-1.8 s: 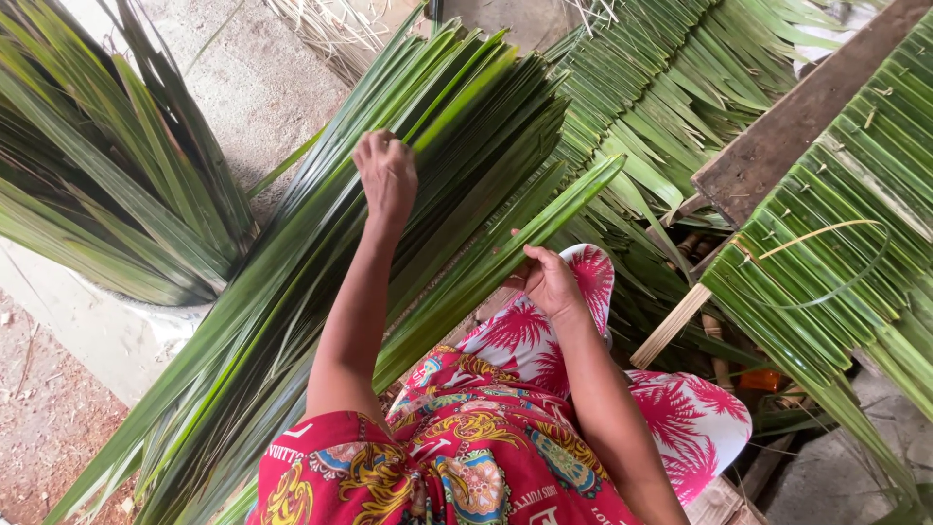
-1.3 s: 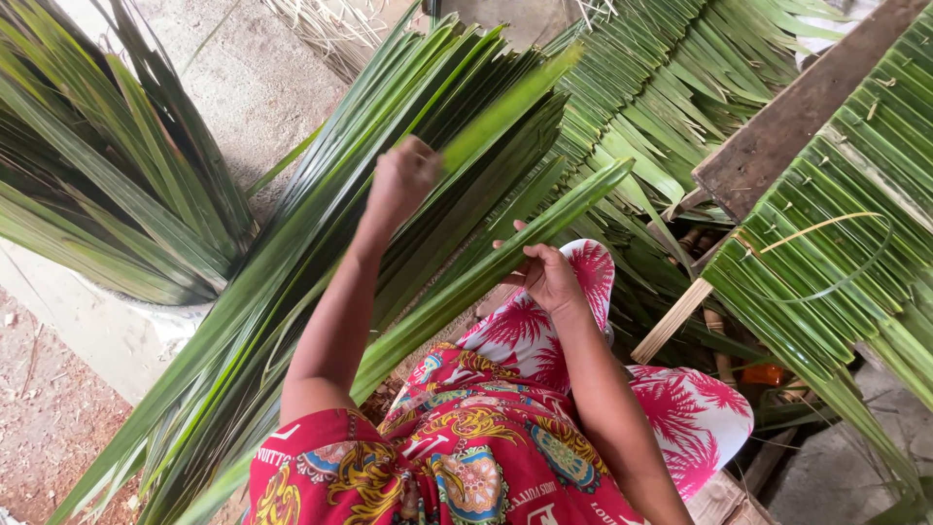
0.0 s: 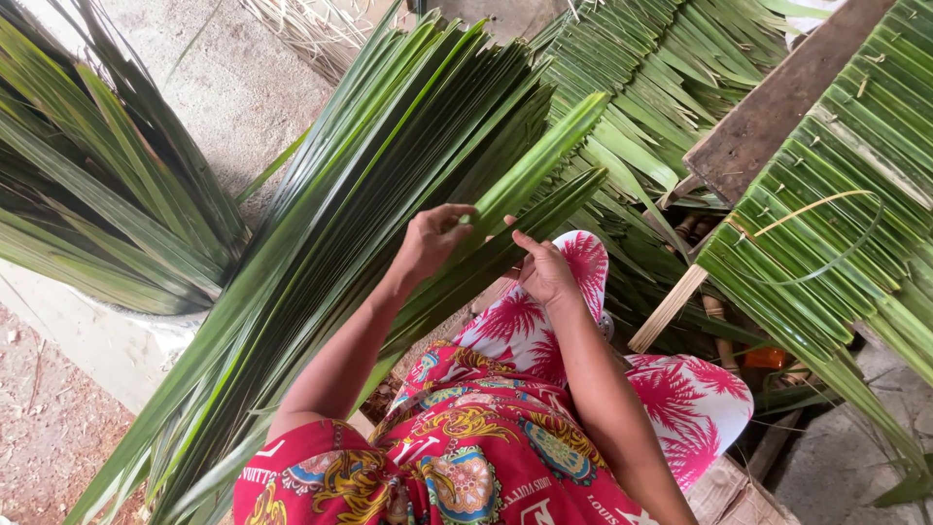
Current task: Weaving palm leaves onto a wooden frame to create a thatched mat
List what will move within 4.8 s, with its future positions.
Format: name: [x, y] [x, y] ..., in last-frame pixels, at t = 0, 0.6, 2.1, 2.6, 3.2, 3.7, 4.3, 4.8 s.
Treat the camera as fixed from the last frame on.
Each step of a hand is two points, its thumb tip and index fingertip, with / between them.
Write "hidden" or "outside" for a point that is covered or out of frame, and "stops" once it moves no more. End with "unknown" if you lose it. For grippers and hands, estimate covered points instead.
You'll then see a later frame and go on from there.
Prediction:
bunch of long green palm leaves: [474, 273] [473, 274] [463, 267] [467, 268] [651, 253] [829, 239] [751, 307] [709, 289]
left hand: [471, 231]/[476, 209] [462, 239]/[469, 212] [463, 258]/[468, 237] [469, 260]/[473, 238] [528, 248]/[525, 205] [622, 289]/[633, 270] [601, 198]/[624, 180] [615, 204]/[616, 199]
right hand: [511, 233]/[505, 221] [510, 236]/[509, 233] [510, 231]/[519, 242] [513, 228]/[519, 240] unknown

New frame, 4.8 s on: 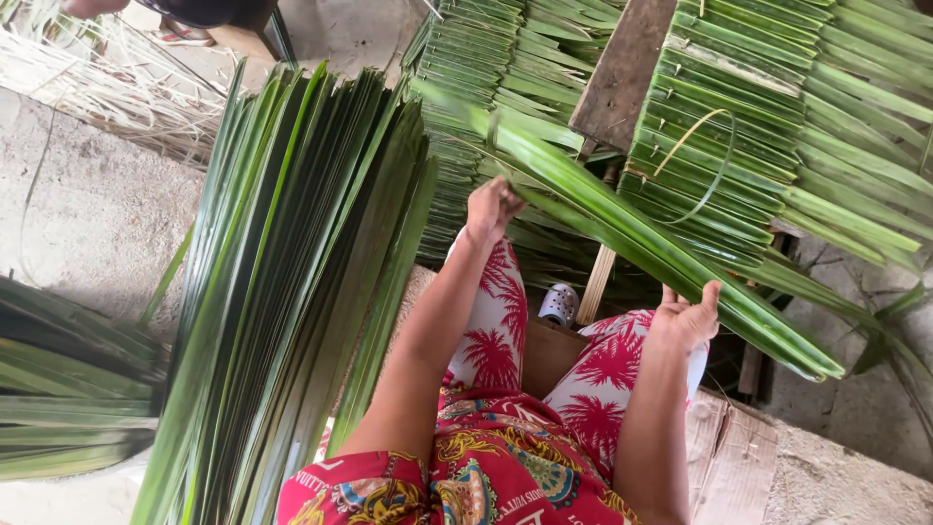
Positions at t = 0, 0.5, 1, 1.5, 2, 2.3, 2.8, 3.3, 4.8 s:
bunch of long green palm leaves: [627, 230] [642, 246] [606, 248] [605, 250] [607, 249] [611, 248] [602, 245] [612, 242] [686, 262]
left hand: [510, 185]/[510, 179] [516, 200]/[487, 195] [591, 237]/[597, 222] [601, 249]/[612, 234] [612, 262]/[627, 239] [614, 259]/[628, 239] [595, 240]/[594, 228] [605, 235]/[582, 234] [608, 220]/[593, 220]
right hand: [716, 283]/[717, 302] [712, 281]/[719, 291] [646, 255]/[648, 272] [636, 254]/[634, 276] [641, 259]/[634, 284] [630, 247]/[624, 276] [630, 253]/[626, 279] [631, 245]/[622, 274] [732, 258]/[703, 254]

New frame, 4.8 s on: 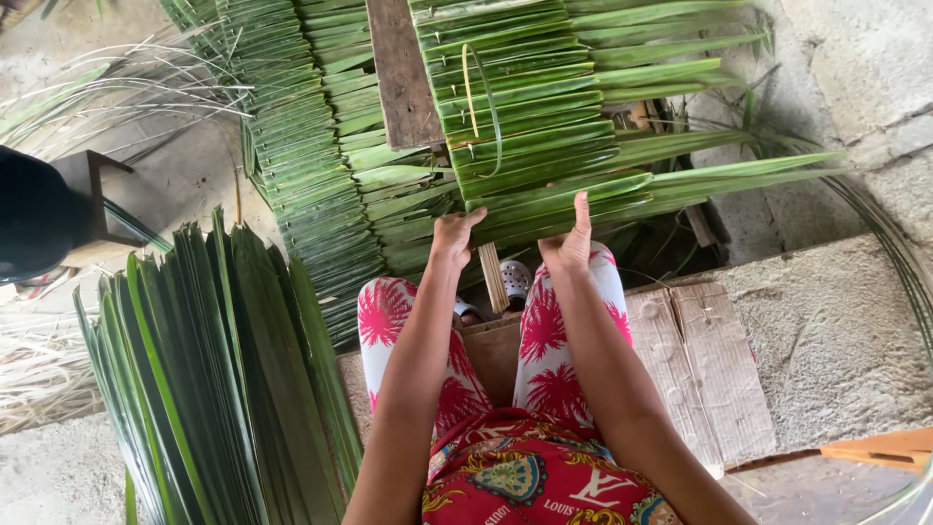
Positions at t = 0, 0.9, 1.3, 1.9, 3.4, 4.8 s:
bunch of long green palm leaves: [561, 209] [577, 224] [589, 223] [586, 225] [566, 222] [549, 222]
left hand: [482, 211]/[473, 217] [484, 206]/[487, 205] [498, 206]/[501, 211] [501, 209]/[488, 219] [479, 212]/[466, 214] [448, 215]/[449, 223]
right hand: [581, 192]/[563, 198] [568, 212]/[577, 238] [575, 210]/[586, 241] [566, 213]/[580, 246] [523, 215]/[553, 226] [534, 211]/[545, 239]

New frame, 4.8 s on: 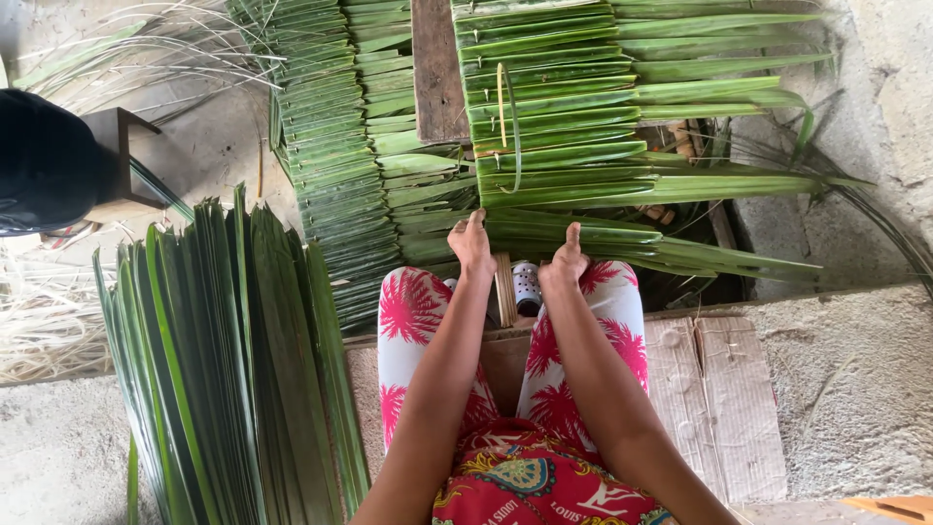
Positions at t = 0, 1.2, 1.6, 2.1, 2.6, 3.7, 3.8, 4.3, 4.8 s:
bunch of long green palm leaves: [583, 235] [592, 224] [594, 217] [607, 215] [610, 218] [600, 213] stops
thin curved stitching strip: [503, 66] [503, 66] [503, 66] [503, 66] [503, 66] [503, 66] [503, 66] [522, 92] [527, 137]
left hand: [479, 215]/[479, 224] [483, 205]/[490, 217] [493, 214]/[498, 221] [512, 216]/[512, 225] [518, 213]/[518, 226] [496, 192]/[488, 193] [491, 168]/[485, 162] [507, 136]/[508, 135] [494, 176]/[499, 174]
right hand: [569, 221]/[576, 251] [573, 203]/[590, 239] [577, 199]/[592, 230] [584, 198]/[604, 232] [591, 196]/[610, 234] [532, 206]/[543, 229] [529, 208]/[538, 232] stops

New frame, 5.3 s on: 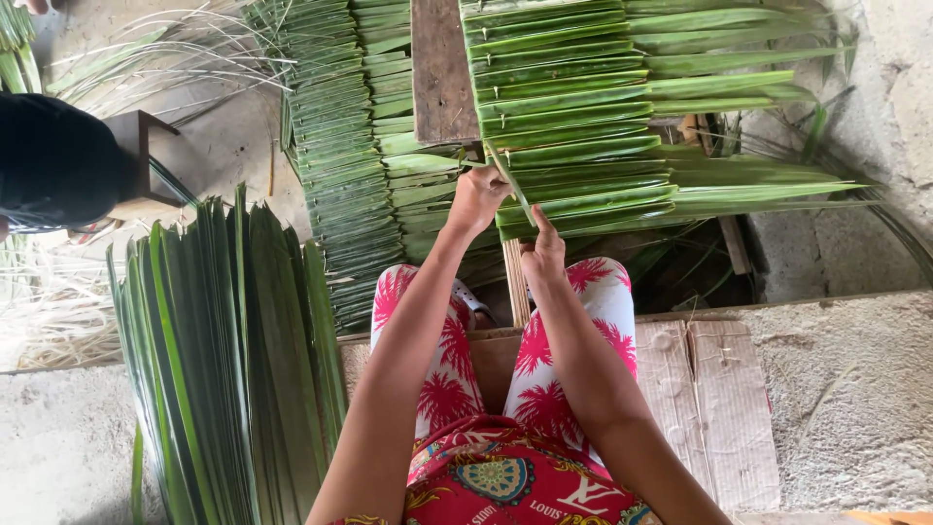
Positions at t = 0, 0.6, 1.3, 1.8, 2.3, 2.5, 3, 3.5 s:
thin curved stitching strip: [504, 172] [525, 186] [520, 178] [513, 159] [517, 186] [505, 188] [502, 180] [488, 169]
left hand: [514, 187]/[515, 182] [517, 197]/[520, 199] [522, 190]/[517, 193] [514, 223]/[518, 221] [508, 252]/[510, 242] [493, 235]/[498, 232] [507, 240]/[510, 240] [503, 236]/[506, 239]
right hand: [532, 202]/[537, 221] [534, 210]/[539, 229] [526, 223]/[540, 223] [528, 202]/[541, 219] stops

